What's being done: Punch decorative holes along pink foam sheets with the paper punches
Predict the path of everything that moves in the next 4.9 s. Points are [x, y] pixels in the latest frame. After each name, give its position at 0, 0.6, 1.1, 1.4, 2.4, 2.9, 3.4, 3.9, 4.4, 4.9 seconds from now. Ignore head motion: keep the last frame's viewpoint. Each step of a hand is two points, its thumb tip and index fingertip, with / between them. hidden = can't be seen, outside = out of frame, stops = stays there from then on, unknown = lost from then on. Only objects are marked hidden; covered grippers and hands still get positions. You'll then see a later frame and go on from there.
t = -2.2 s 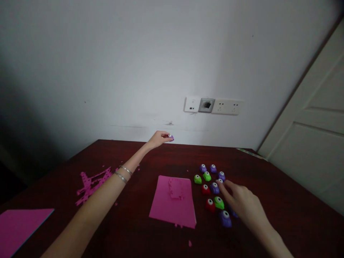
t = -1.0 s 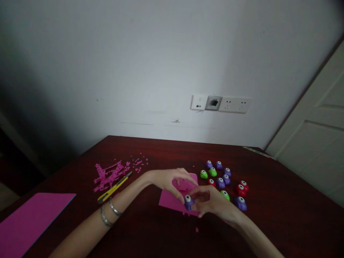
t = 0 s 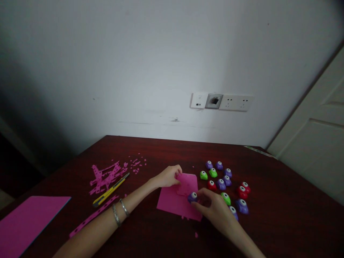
purple paper punch: [192, 197] [198, 188] [199, 188] [199, 188] [194, 194] [191, 199] [190, 199] [190, 200] stops
small perforated pink foam piece: [183, 185] [186, 176] [187, 176] [188, 176] [188, 184] [186, 189] stops
left hand: [181, 184]/[182, 176] [184, 174]/[181, 175] [185, 173]/[182, 175] [185, 174]/[183, 174] [189, 182]/[184, 182] [183, 189]/[181, 190] [185, 191]/[186, 182] [186, 192]/[187, 185] [185, 185]/[187, 183] [180, 171]/[181, 170]
right hand: [194, 202]/[194, 201] [198, 192]/[200, 193] [199, 191]/[202, 193] [199, 191]/[202, 193] [193, 197]/[198, 201] [190, 202]/[196, 206] [191, 205]/[197, 207] [194, 207]/[196, 209] [192, 206]/[194, 209] [193, 205]/[193, 207]

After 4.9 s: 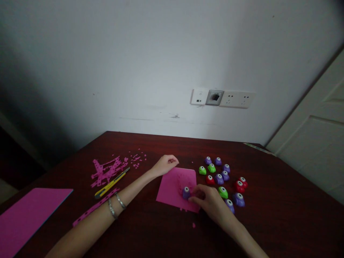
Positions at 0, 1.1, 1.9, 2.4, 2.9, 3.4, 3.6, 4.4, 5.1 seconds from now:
purple paper punch: [186, 193] [185, 194] [186, 194] [185, 192] [186, 189] [185, 192] [184, 195] [183, 199] [220, 162]
left hand: [179, 166]/[180, 165] [181, 182]/[185, 183] [195, 189]/[185, 201] [193, 192]/[180, 202] [193, 191]/[177, 198] [187, 186]/[180, 187] [179, 182]/[180, 176] [179, 190]/[184, 182] [179, 178]/[178, 172]
right hand: [191, 198]/[191, 200] [189, 198]/[187, 190] [185, 191]/[197, 201] unknown

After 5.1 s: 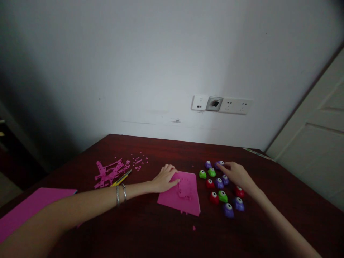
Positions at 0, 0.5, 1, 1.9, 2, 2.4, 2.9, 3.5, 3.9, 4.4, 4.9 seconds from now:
small perforated pink foam piece: [184, 188] [184, 188] [184, 188] [187, 178] [187, 175] [184, 176] [190, 172] stops
left hand: [180, 181]/[179, 175] [180, 185]/[179, 176] [180, 183]/[179, 178] [183, 171]/[182, 169] [183, 167]/[181, 165] [182, 168]/[181, 166] [181, 169]/[182, 169] [185, 170]/[184, 172] [184, 169]/[184, 171] [183, 171]/[184, 173] [181, 170]/[182, 172]
right hand: [218, 164]/[221, 171] [217, 168]/[223, 173] [219, 169]/[224, 171] [197, 179]/[197, 183] [195, 179]/[193, 180] [190, 179]/[190, 181] [196, 174]/[196, 179] stops

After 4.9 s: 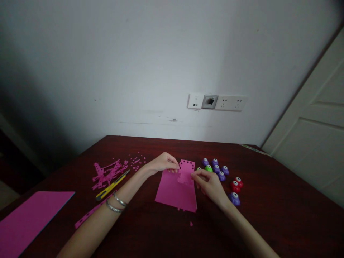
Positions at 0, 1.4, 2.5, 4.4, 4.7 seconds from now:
small perforated pink foam piece: [186, 172] [185, 172] [119, 165] [120, 168] [120, 168]
left hand: [178, 168]/[179, 170] [184, 170]/[184, 169] [119, 162]/[115, 164] unknown
right hand: [191, 174]/[192, 179] [190, 174]/[190, 179] [188, 177]/[186, 180] [185, 186]/[181, 186] [184, 187]/[181, 187]

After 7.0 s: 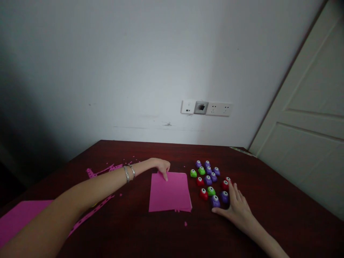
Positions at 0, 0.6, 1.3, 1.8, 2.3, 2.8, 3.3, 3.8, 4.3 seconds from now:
purple paper punch: [198, 164] [198, 163] [182, 150] hidden hidden hidden hidden hidden hidden
purple paper punch: [207, 164] [207, 164] [186, 150] hidden hidden hidden hidden hidden hidden
purple paper punch: [217, 171] [214, 169] [197, 150] [196, 150] [196, 150] [198, 145] [187, 146] stops
purple paper punch: [225, 197] [217, 188] hidden hidden hidden hidden hidden hidden hidden
purple paper punch: [215, 201] [209, 188] [190, 158] hidden hidden hidden hidden hidden hidden
green paper punch: [193, 173] hidden hidden hidden [158, 144] stops
green paper punch: [202, 171] [202, 170] hidden hidden hidden hidden hidden [157, 144] [157, 144]
green paper punch: [211, 191] [208, 182] [184, 155] [168, 146] stops
red paper punch: [204, 193] [200, 189] [181, 160] [164, 149] stops
red paper punch: [228, 182] hidden hidden hidden hidden [183, 147] stops
red paper punch: [226, 186] hidden hidden hidden [178, 148] stops
left hand: [167, 183]/[168, 174] [208, 200]/[205, 171] [187, 166]/[184, 151] [167, 151]/[164, 144] [161, 148]/[156, 141] [158, 142]/[157, 138] [157, 149]/[161, 148] [161, 181]/[163, 172] [165, 183]/[162, 177]
right hand: [214, 206]/[230, 181] [207, 192]/[220, 169] [185, 163]/[190, 146] [166, 151]/[174, 141] [175, 152]/[180, 144] [195, 145]/[198, 143] [185, 146]/[186, 144] [176, 170]/[176, 164] [175, 183]/[175, 171]

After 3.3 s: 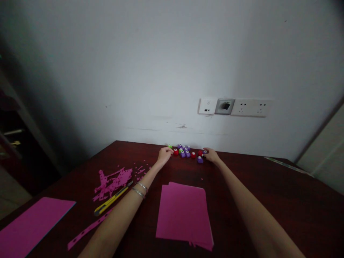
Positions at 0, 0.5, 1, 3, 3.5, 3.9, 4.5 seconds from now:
pink foam sheets: [187, 213] [187, 213] [187, 215] [192, 172] [189, 171] [190, 172] [192, 172]
pink foam sheet: [183, 213] [183, 211] [184, 211] [191, 169] [187, 167] [191, 170] [192, 171]
left hand: [170, 153]/[174, 153] [172, 194]/[175, 182] [177, 197]/[174, 189] unknown
right hand: [202, 151]/[203, 149] [191, 183]/[191, 174] [190, 199]/[190, 182] [200, 173]/[199, 169] [198, 178]/[199, 168] [199, 173]/[199, 168] [203, 179]/[202, 169]

